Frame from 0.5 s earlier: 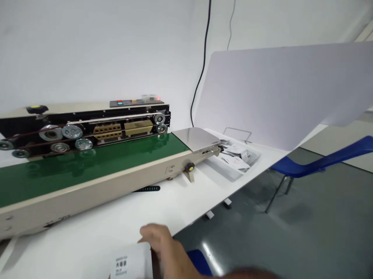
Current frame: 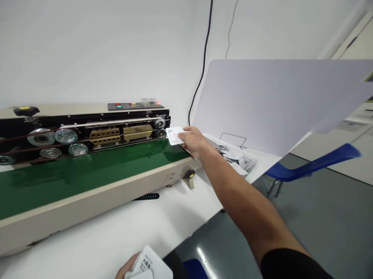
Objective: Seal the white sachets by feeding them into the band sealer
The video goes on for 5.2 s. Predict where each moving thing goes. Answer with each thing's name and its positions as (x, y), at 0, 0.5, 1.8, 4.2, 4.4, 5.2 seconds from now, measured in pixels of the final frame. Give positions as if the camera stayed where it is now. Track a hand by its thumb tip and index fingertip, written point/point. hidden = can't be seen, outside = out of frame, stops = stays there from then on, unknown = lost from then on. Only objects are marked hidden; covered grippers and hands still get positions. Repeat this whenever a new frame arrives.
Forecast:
white sachet: (174, 136) (162, 130) (4, 164) stops
white sachet: hidden outside (176, 131) (86, 149) stops
right hand: (178, 134)/(180, 130) (166, 130)/(169, 128) (176, 132)/(175, 131) unknown

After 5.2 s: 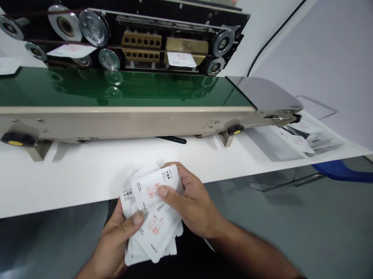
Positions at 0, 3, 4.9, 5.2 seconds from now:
stack of white sachets: (150, 221) (150, 201) (144, 184) (128, 177)
white sachet: (157, 188) (111, 33) stops
white sachet: hidden (157, 215) (221, 30) (221, 30)
white sachet: hidden hidden (155, 178) (146, 173)
left hand: (142, 207)/(132, 187) (151, 203)/(140, 178) (146, 178)/(129, 165) (131, 169)/(123, 157)
right hand: (160, 188)/(160, 177) (208, 103)/(219, 82) (228, 45)/(234, 46) (137, 185)/(150, 155)

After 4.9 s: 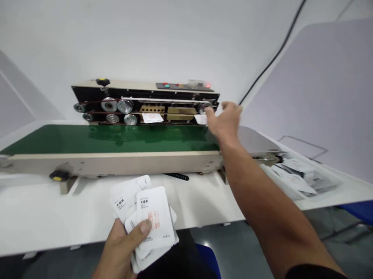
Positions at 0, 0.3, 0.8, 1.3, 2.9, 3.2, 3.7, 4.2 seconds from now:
stack of white sachets: (145, 221) (131, 212) (133, 212) (134, 212) (130, 210) (137, 207) (135, 208) (132, 208)
white sachet: (155, 217) (147, 211) (220, 134) (202, 117) (48, 122) stops
white sachet: hidden hidden hidden (146, 210) (88, 112) stops
white sachet: hidden hidden hidden hidden (140, 220) (148, 217) (214, 143) (207, 121)
left hand: (147, 212)/(132, 201) (136, 203)/(127, 193) unknown
right hand: (204, 114)/(208, 114) (140, 219)/(152, 191) (220, 134)/(222, 130) (206, 117)/(213, 114) (207, 116)/(211, 117) (147, 222)/(154, 190) (213, 143)/(218, 138) (209, 118)/(208, 119)

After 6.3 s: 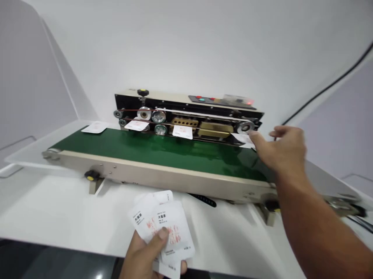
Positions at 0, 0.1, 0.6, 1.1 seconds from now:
stack of white sachets: (162, 231) (159, 228) (160, 241) hidden
white sachet: (174, 231) (173, 227) (235, 202) (248, 145)
left hand: (167, 222)/(152, 212) (164, 218)/(152, 206) (170, 230)/(158, 219) unknown
right hand: (248, 133)/(266, 131) (219, 177)/(234, 170) (238, 195)/(234, 190) (253, 143)/(252, 144)

